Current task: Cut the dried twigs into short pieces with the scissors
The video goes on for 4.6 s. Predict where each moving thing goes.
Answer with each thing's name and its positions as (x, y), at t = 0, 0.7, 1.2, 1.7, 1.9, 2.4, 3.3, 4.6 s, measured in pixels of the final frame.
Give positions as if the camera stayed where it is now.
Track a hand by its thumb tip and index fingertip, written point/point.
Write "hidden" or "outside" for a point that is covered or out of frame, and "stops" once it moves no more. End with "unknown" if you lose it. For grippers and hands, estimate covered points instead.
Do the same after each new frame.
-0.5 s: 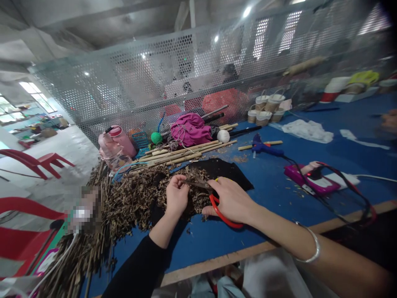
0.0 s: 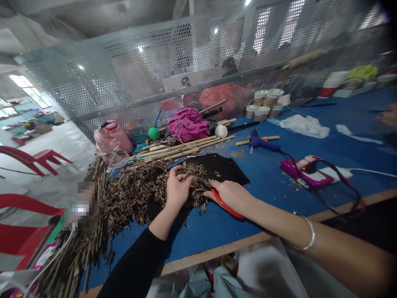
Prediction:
scissors with red and yellow handles: (215, 193) (210, 192) (209, 191) (209, 191) (212, 192) (199, 168) (204, 165) (216, 186)
left hand: (192, 177)/(182, 168) (186, 174)/(181, 173) (193, 176)/(187, 173) (192, 174)/(188, 174) (193, 176)/(190, 176) (187, 174)/(191, 172) (185, 173)/(185, 171) (189, 173)/(184, 173)
right hand: (204, 192)/(214, 192) (198, 206)/(205, 184) (200, 198)/(205, 182) (198, 193)/(204, 188) (201, 191)/(210, 192) (188, 172)/(192, 169) (192, 169)/(197, 168) (206, 187)/(218, 197)

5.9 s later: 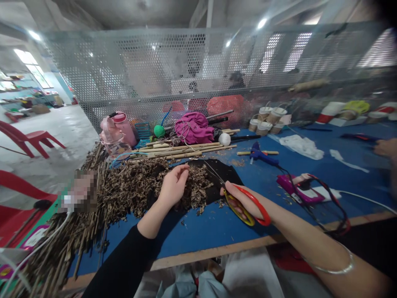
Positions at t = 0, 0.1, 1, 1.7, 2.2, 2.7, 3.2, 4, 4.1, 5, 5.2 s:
scissors with red and yellow handles: (228, 189) (233, 189) (236, 191) (232, 191) (234, 194) (216, 189) (215, 189) (239, 194) (240, 194) (230, 187) (225, 188)
left hand: (189, 171)/(190, 168) (189, 170)/(188, 167) (205, 179)/(199, 169) (197, 172)/(194, 174) (195, 176)/(195, 172) (193, 179)/(194, 177) (191, 178)/(191, 177) (203, 173)/(194, 169) (202, 173)/(196, 170) (192, 175)/(189, 164) (197, 181)/(196, 169)
right hand: (225, 182)/(222, 194) (230, 182)/(227, 195) (233, 180)/(228, 196) (228, 180)/(226, 196) (228, 178)/(227, 201) (207, 173)/(210, 196) (203, 186)/(217, 198) (234, 179)/(234, 203) (234, 180)/(236, 204) (224, 191)/(235, 198) (215, 193)/(228, 199)

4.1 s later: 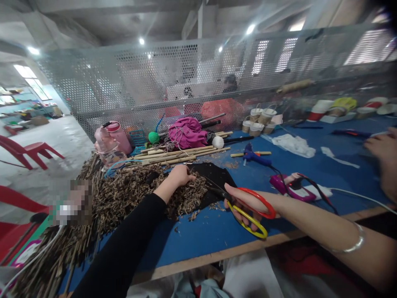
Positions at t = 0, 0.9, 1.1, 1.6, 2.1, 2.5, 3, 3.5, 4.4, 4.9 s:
scissors with red and yellow handles: (231, 197) (219, 191) (215, 192) (215, 193) (213, 197) (214, 195) (213, 195) (210, 200) (239, 199) (230, 197)
small dried twig: (192, 174) (184, 174) (189, 178) (188, 179) (188, 181) (186, 179) (187, 183) (187, 183) hidden hidden
left hand: (195, 178)/(190, 175) (184, 180)/(181, 170) (189, 186)/(188, 174) (187, 184)/(183, 175) (189, 185)/(184, 176) (186, 183)/(181, 174) (188, 184)/(181, 178) (189, 184)/(181, 180) (194, 177)/(199, 176) (190, 170)/(191, 172)
right hand: (224, 184)/(227, 207) (212, 195)/(225, 202) (206, 198)/(219, 203) (209, 194)/(219, 205) (204, 196)/(214, 209) (209, 194)/(211, 205) (206, 193)/(213, 209) (199, 199)/(213, 211) (233, 191)/(230, 203) (224, 186)/(222, 202)

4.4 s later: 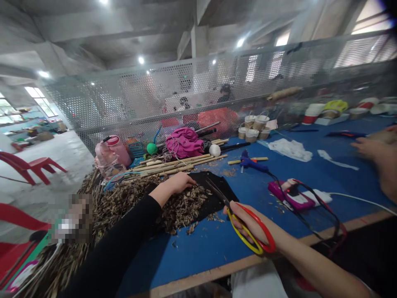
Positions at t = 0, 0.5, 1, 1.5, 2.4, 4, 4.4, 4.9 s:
scissors with red and yellow handles: (234, 209) (225, 207) (206, 205) (203, 208) (204, 209) (200, 206) (198, 210) (200, 209)
small dried twig: hidden (189, 177) (185, 186) (186, 194) (186, 193) (180, 187) (178, 190) (180, 193)
left hand: (192, 187)/(196, 186) (187, 180)/(188, 182) (184, 190)/(181, 183) (184, 194)/(187, 194) (183, 193)/(183, 193) (180, 189)/(180, 188) (182, 192)/(175, 190) (183, 192)/(176, 193)
right hand: (227, 201)/(227, 214) (218, 196)/(219, 213) (199, 199)/(200, 214) (191, 205)/(204, 219) (195, 200)/(196, 215) (191, 206)/(198, 215) (185, 212)/(192, 211) (188, 211)/(198, 216)

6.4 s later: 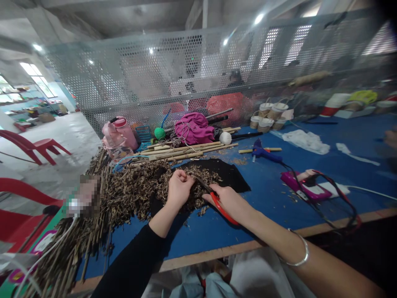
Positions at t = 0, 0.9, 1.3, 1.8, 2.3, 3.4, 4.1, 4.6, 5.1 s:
scissors with red and yellow handles: (213, 195) (229, 169) (226, 170) (222, 170) (229, 174) (236, 196) (220, 193) stops
left hand: (194, 179)/(186, 178) (195, 189)/(190, 169) (189, 176)/(187, 169) (200, 180)/(198, 171) (194, 178)/(187, 165) (201, 177)/(190, 166) (191, 178)/(188, 166) (191, 182)/(195, 180) (186, 173)/(186, 170)
right hand: (204, 196)/(208, 196) (224, 155)/(221, 175) (223, 158)/(218, 176) (221, 157)/(212, 171) (226, 160)/(217, 180) (227, 176)/(225, 205) (214, 171)/(210, 202) (208, 176)/(210, 197) (211, 174)/(212, 196)

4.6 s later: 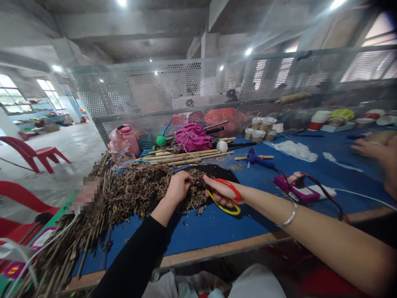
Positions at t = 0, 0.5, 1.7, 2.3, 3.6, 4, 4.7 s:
scissors with red and yellow handles: (215, 190) (216, 190) (213, 192) (226, 187) (208, 190) stops
left hand: (190, 183)/(194, 181) (185, 175)/(185, 172) (193, 181)/(195, 179) (192, 193)/(187, 169) (189, 185)/(190, 183) (183, 176)/(184, 173) (188, 179)/(188, 178)
right hand: (205, 176)/(207, 196) (208, 173)/(209, 194) (200, 179)/(206, 197) (220, 169)/(219, 193) (197, 174)/(201, 196) (201, 174)/(205, 194) (201, 172)/(203, 194)

